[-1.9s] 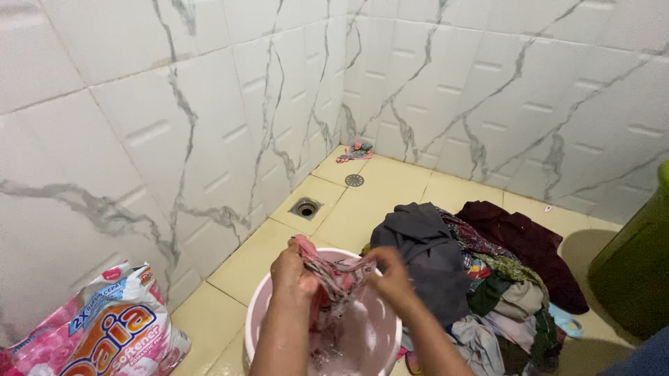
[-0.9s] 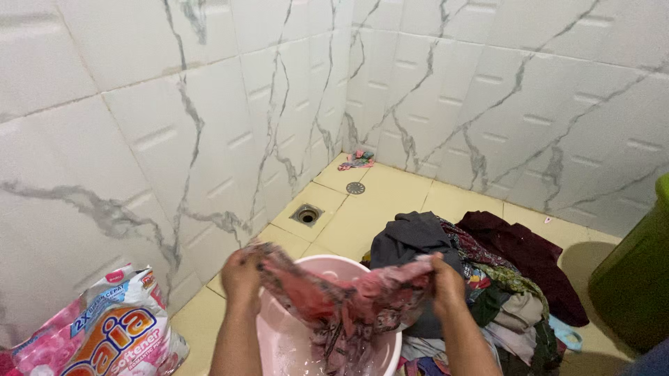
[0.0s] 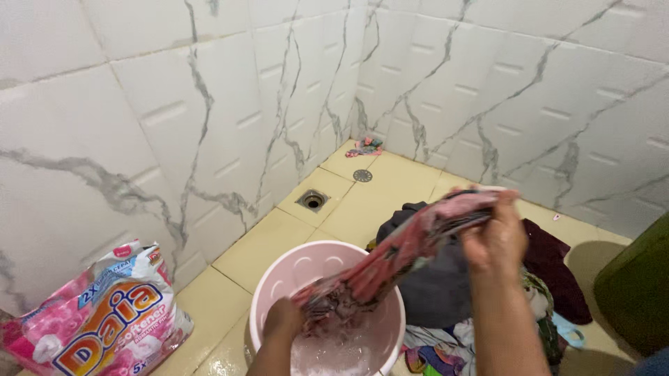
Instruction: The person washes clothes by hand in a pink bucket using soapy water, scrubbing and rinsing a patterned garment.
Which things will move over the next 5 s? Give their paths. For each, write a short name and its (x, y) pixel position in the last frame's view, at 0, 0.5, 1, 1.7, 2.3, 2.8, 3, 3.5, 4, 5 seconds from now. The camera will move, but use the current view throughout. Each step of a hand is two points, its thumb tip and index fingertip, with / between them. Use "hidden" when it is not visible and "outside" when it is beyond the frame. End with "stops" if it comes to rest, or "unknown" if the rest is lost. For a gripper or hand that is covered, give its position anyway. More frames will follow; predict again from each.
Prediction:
pink patterned garment: (385, 263) (362, 286) (362, 267) (361, 286) (344, 306) (360, 288) (371, 296) (351, 280) (353, 284) (364, 291)
left hand: (306, 313)/(298, 310) (362, 260)/(362, 247) (328, 287)/(326, 278) (318, 242)/(318, 244) (346, 243)/(356, 246) (267, 295)/(265, 294) (302, 280)/(291, 264) (278, 244)/(277, 241) (312, 212)/(309, 213) (338, 285)/(342, 276)
right hand: (517, 187)/(492, 186) (377, 212)/(369, 228) (395, 218)/(384, 212) (407, 239)/(400, 236) (347, 260)/(353, 253) (450, 224)/(445, 226) (422, 221)/(417, 222) (425, 234)/(419, 231) (435, 213)/(417, 199) (392, 239)/(383, 234)

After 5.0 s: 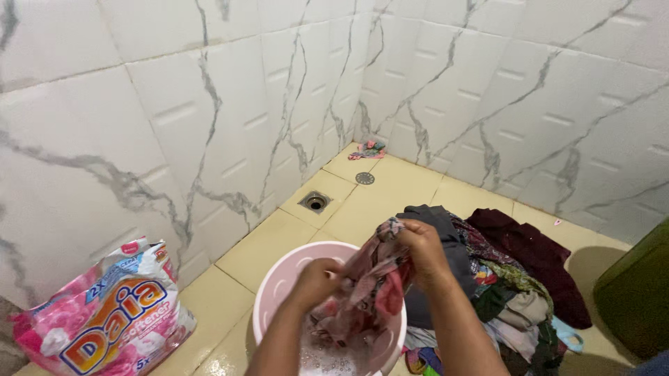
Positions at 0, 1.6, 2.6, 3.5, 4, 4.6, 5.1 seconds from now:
pink patterned garment: (368, 287) (320, 316) (342, 293) (328, 314) (354, 304) (319, 312) (354, 331)
left hand: (342, 281)/(347, 273) (395, 277)/(386, 279) (333, 239)/(332, 240) (397, 288)/(384, 276) (351, 263)/(351, 259) (389, 273)/(382, 272) (363, 260)/(364, 264)
right hand: (397, 237)/(388, 231) (353, 273)/(367, 273) (358, 274)/(361, 264) (377, 249)/(364, 259) (366, 242)/(361, 253) (377, 239)/(356, 247) (372, 250)/(349, 260)

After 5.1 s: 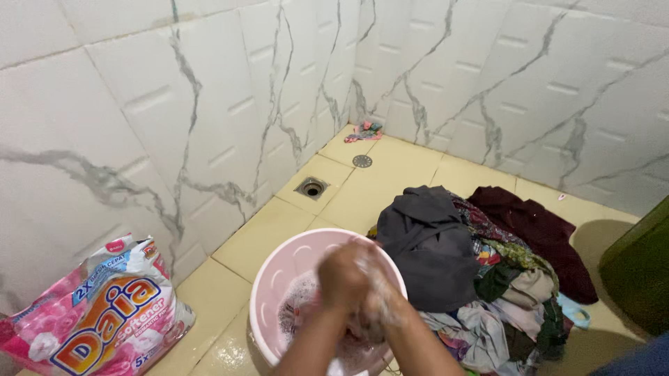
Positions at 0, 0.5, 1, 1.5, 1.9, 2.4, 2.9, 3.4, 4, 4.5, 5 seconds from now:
pink patterned garment: (353, 324) (339, 299) (336, 274) (344, 313) (345, 298) (343, 323) (357, 270) (353, 273) (338, 310) (340, 321) (341, 293)
left hand: (360, 250)/(362, 255) (347, 249)/(339, 244) (308, 217)/(304, 220) (358, 242)/(347, 251) (345, 244)/(341, 226) (367, 272)/(367, 259) (378, 267)/(376, 271) (348, 240)/(344, 246) (344, 265)/(341, 263) (346, 250)/(339, 265) (298, 246)/(294, 268)
right hand: (369, 239)/(346, 250) (347, 272)/(350, 243) (384, 242)/(376, 248) (358, 247)/(338, 254) (372, 225)/(347, 239) (368, 252)/(324, 269) (367, 254)/(340, 267) (386, 225)/(366, 237) (355, 260)/(335, 268) (345, 270)/(328, 280) (384, 242)/(374, 252)

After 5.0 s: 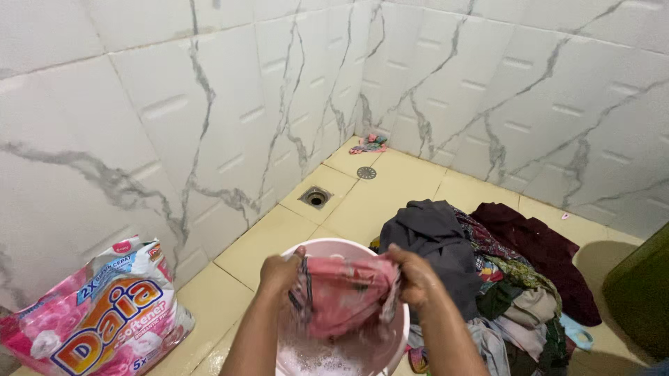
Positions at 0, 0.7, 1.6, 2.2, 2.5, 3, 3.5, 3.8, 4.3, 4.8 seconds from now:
pink patterned garment: (345, 295) (351, 257) (355, 300) (360, 316) (349, 304) (321, 302) (324, 307) (320, 314) (322, 314) (340, 281)
left hand: (304, 247)/(299, 269) (289, 220)/(309, 221) (345, 253)/(341, 260) (374, 253)/(359, 253) (348, 250)/(343, 260) (382, 272)/(371, 279) (378, 280)/(371, 276) (385, 276)/(380, 268) (375, 265)/(360, 259) (325, 239)/(320, 244)
right hand: (389, 246)/(379, 255) (428, 234)/(413, 226) (367, 259)/(355, 262) (361, 259)/(344, 268) (364, 251)/(352, 256) (352, 269)/(342, 284) (373, 268)/(353, 274) (367, 260)/(350, 266) (365, 257)/(349, 270) (356, 230)/(339, 236)

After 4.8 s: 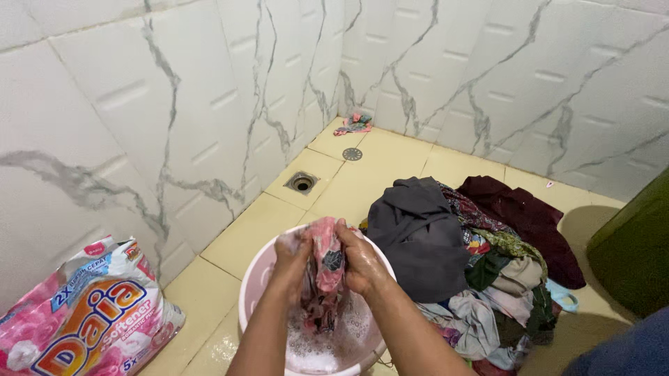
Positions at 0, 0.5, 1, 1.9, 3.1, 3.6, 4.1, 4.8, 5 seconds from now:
pink patterned garment: (325, 274) (335, 277) (311, 287) (324, 283) (337, 284) (341, 260) (316, 277) (327, 243) (331, 294)
left hand: (308, 232)/(304, 236) (324, 234)/(323, 238) (365, 245)/(349, 249) (318, 227)/(309, 217) (333, 234)/(342, 241) (347, 238)/(342, 231) (368, 244)/(352, 248) (282, 218)/(305, 217) (317, 238)/(333, 247)
right hand: (339, 221)/(322, 227) (362, 222)/(347, 229) (353, 234)/(327, 251) (351, 232)/(335, 241) (351, 238)/(347, 231) (370, 245)/(355, 243) (363, 241)/(337, 241) (380, 221)/(373, 213) (361, 256)/(353, 253)

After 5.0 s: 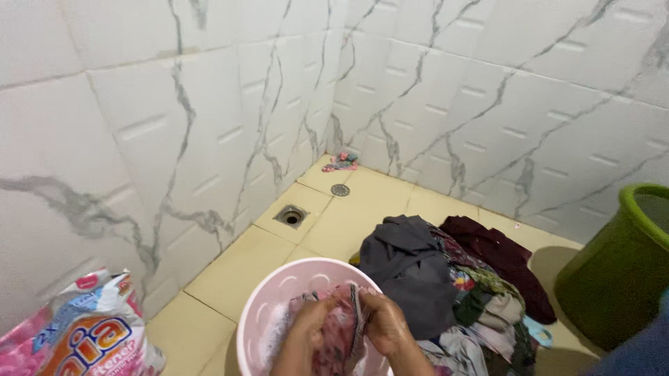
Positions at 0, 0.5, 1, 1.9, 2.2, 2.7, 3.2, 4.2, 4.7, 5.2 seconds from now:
pink patterned garment: (337, 329) (341, 325) (346, 333) (331, 313) (317, 319) (319, 319) (329, 319) (329, 331) (320, 329) (333, 337)
left hand: (325, 273)/(337, 282) (351, 273)/(340, 283) (328, 277)/(324, 287) (381, 298)/(372, 292) (374, 290)/(365, 291) (374, 286)/(364, 297) (385, 298)/(372, 306) (355, 290)/(340, 288) (294, 269)/(298, 286) (317, 279)/(324, 290)
right hand: (364, 291)/(355, 288) (348, 290)/(326, 306) (374, 280)/(354, 289) (360, 291)/(342, 295) (369, 287)/(351, 295) (353, 292)/(340, 295) (371, 279)/(343, 286) (357, 301)/(339, 300) (362, 282)/(351, 285) (375, 297)/(349, 297)

